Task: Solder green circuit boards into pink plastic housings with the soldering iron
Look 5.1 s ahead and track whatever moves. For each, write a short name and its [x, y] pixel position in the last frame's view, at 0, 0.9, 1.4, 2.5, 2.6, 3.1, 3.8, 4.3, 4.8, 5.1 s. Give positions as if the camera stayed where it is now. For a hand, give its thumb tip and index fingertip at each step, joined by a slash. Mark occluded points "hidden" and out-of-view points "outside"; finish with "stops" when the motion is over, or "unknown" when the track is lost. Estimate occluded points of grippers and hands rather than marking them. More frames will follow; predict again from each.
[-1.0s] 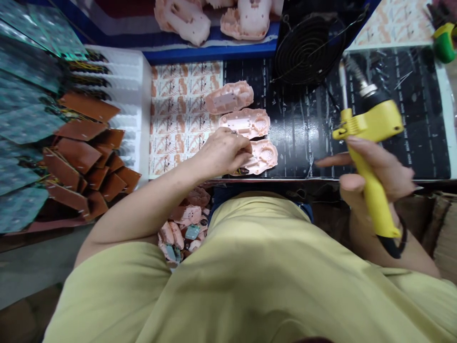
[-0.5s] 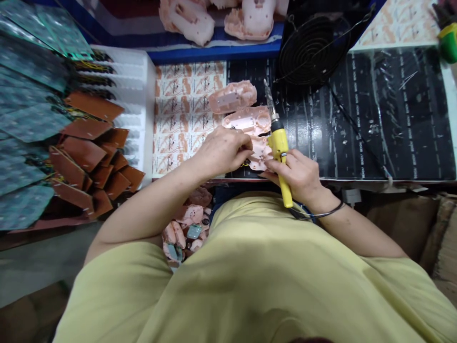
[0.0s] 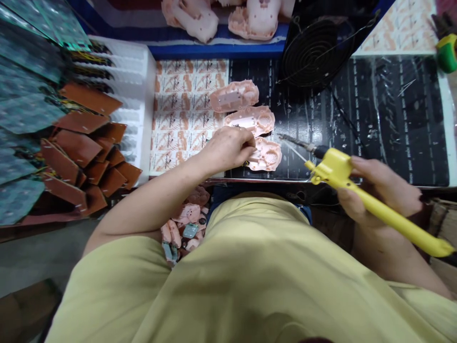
yellow soldering iron: [350, 183] [324, 182] [335, 178] [315, 190] [315, 190] [336, 180] [307, 138] [274, 109] [276, 110] [280, 102]
left hand: [250, 148]/[250, 150] [249, 149]/[251, 151] [250, 143]/[252, 134] [254, 158]/[249, 158] [254, 158]/[249, 158] [253, 156]/[249, 158] [232, 119]/[237, 108] [124, 110]/[102, 96] [112, 92]/[93, 83] [7, 23]/[49, 49]
right hand: [330, 191]/[356, 162] [308, 191]/[320, 190] [317, 180]/[340, 157] [303, 200]/[313, 197] [303, 201]/[312, 198] [314, 188]/[337, 171] [290, 153]/[289, 148] [270, 128]/[264, 124] [270, 127]/[263, 123] [270, 125]/[266, 120]

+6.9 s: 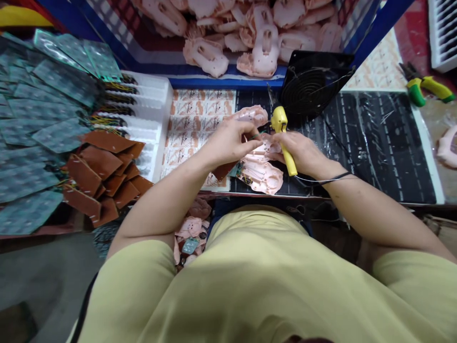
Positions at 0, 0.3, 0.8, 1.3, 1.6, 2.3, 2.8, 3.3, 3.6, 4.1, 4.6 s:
yellow soldering iron: [283, 135] [295, 141] [366, 174] [349, 182] [342, 181] [327, 183] [336, 178] [335, 172] [330, 169] [328, 165] [339, 164]
green circuit board with brown back: [224, 170] [241, 167] [239, 174] [241, 169] hidden hidden hidden hidden hidden hidden hidden
left hand: [262, 143]/[258, 145] [274, 139]/[266, 142] [261, 152]/[260, 154] [265, 144]/[263, 146] [262, 151]/[260, 152] [264, 155]/[262, 155] [263, 154]/[263, 152] [263, 149]/[264, 149] stops
right hand: [268, 156]/[268, 142] [277, 165]/[279, 150] [352, 186]/[378, 148] [331, 183]/[351, 162] [325, 186]/[343, 168] [314, 190]/[325, 188] [323, 181]/[344, 160] [320, 178]/[336, 157] [316, 176]/[327, 167] [316, 175]/[325, 169] [320, 175]/[340, 151]

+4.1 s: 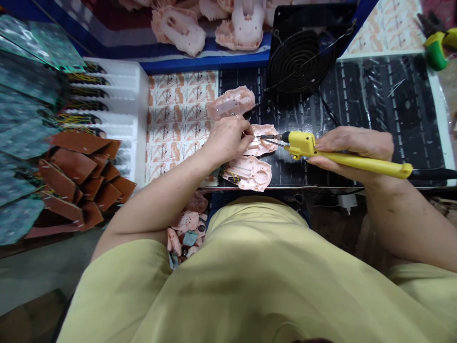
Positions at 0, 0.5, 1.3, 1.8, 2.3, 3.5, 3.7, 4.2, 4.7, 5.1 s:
yellow soldering iron: [319, 152] [331, 150] [306, 144] [305, 144] [294, 141] [323, 133] [320, 131] [292, 108] [275, 114] [344, 138]
pink plastic housing: [258, 140] [256, 141] [248, 151] stops
pink plastic housing: [231, 103] [231, 103] [231, 103] [231, 103] [231, 103] [231, 103] [231, 103] [254, 116] [250, 126] [258, 129]
green circuit board with brown back: hidden hidden hidden outside [241, 178] [208, 131] [210, 135] [214, 141] [210, 147] [218, 149]
left hand: [249, 137]/[250, 139] [248, 138]/[250, 139] [131, 141]/[121, 134] outside unknown
right hand: [306, 164]/[316, 157] [310, 163]/[331, 134] [289, 155]/[285, 156] [287, 158]/[283, 158] [262, 175]/[269, 166] [294, 151]/[293, 150] [293, 151]/[293, 149] [281, 131]/[273, 127] [267, 134]/[263, 126] [319, 159]/[338, 108]

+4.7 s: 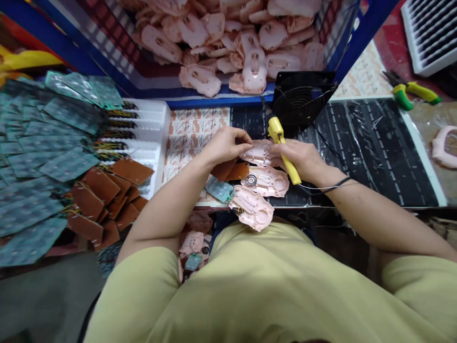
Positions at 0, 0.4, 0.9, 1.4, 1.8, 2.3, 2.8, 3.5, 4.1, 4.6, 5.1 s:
yellow soldering iron: [280, 143] [341, 168] [315, 175] [324, 175] [326, 176] [313, 182] [329, 182] [324, 179] [276, 203] [281, 195] [280, 185]
pink plastic housing: [251, 208] [251, 208] [251, 208] [251, 208] [251, 208] [251, 208] [251, 208] [251, 208] [247, 220] [251, 209] [256, 205]
pink plastic housing: [266, 181] [266, 181] [266, 181] [266, 181] [266, 181] [266, 181] [266, 181] [266, 181] [266, 181] [266, 181] [249, 191]
green circuit board with brown back: [224, 170] [229, 171] hidden hidden hidden hidden hidden hidden [238, 158] [240, 162] [241, 171]
left hand: [250, 146]/[251, 147] [256, 148]/[258, 147] [258, 150]/[259, 150] [259, 150]/[259, 150] [258, 151]/[260, 150] [259, 155]/[258, 156] [258, 157]/[259, 155] [253, 150]/[256, 142] [236, 160]/[227, 143] [239, 173]/[232, 160] [242, 180]/[232, 164]
right hand: [273, 159]/[270, 153] [322, 183]/[334, 146] [302, 182]/[311, 174] [313, 182]/[322, 177] [311, 183]/[321, 169] [301, 191]/[309, 187] [313, 187]/[324, 186] [305, 191]/[303, 182] [261, 253]/[260, 218] [271, 214]/[269, 208] [271, 209]/[267, 193]

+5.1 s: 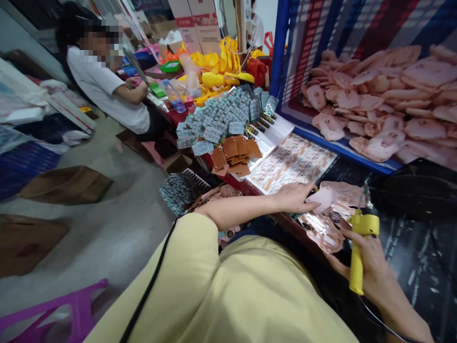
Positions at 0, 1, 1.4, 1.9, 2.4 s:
yellow soldering iron: [361, 236] [364, 224] [365, 219] [347, 221] [332, 225]
pink plastic housing: [321, 232] [330, 224] [331, 226] [317, 233] [305, 241]
pink plastic housing: [340, 213] [341, 211] [339, 209] [324, 212] [309, 219]
green circuit board: hidden hidden hidden [292, 219] [279, 225]
green circuit board with brown back: [321, 201] [323, 203] [318, 205] [308, 215] [297, 217]
green circuit board with brown back: [321, 199] [323, 193] [320, 197] [308, 206] [298, 208]
left hand: [319, 205]/[315, 189] [306, 218]/[330, 197] [311, 221]/[331, 203] [297, 229]/[314, 209] [281, 230]/[300, 217]

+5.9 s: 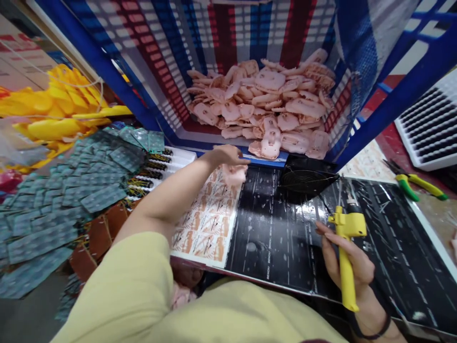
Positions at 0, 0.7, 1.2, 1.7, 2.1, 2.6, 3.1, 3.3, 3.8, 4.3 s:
yellow soldering iron: [346, 238] [346, 236] [338, 251] [317, 248] [331, 271] [317, 245] [322, 264] [320, 271] [331, 259] [330, 248]
pink plastic housing: [234, 173] [226, 216] [226, 216] [226, 216] [226, 216] [226, 216] [226, 216] [226, 216] [220, 211] [217, 181]
pink plastic housing: hidden [257, 182] [273, 241] [281, 241] [295, 248] [291, 249] [291, 260] [287, 267] [283, 265] [282, 265]
pink plastic housing: hidden hidden [250, 194] [253, 209] [265, 234] [265, 234] [265, 234] [267, 235] [267, 231] [267, 231]
pink plastic housing: hidden [255, 159] [255, 159] [255, 159] [255, 159] [257, 168] [269, 202] [269, 203] stops
pink plastic housing: hidden hidden [233, 193] [233, 193] [233, 193] [233, 193] [233, 193] [233, 193] [233, 193] [236, 181]
left hand: [250, 161]/[243, 156] [258, 186]/[264, 176] [259, 227]/[269, 221] [246, 220]/[254, 207] [257, 231]/[270, 222] [265, 184]/[257, 171] [266, 210]/[258, 208] [264, 221]/[265, 204] [228, 208]/[221, 185] [209, 176]/[213, 164]
right hand: [320, 239]/[323, 236] [319, 240]/[323, 235] [303, 262]/[315, 250] [288, 267]/[297, 253] [298, 275]/[310, 265] [294, 260]/[301, 246] [294, 288]/[301, 263] [296, 290]/[299, 274] [301, 271]/[310, 260] [304, 255]/[310, 249]

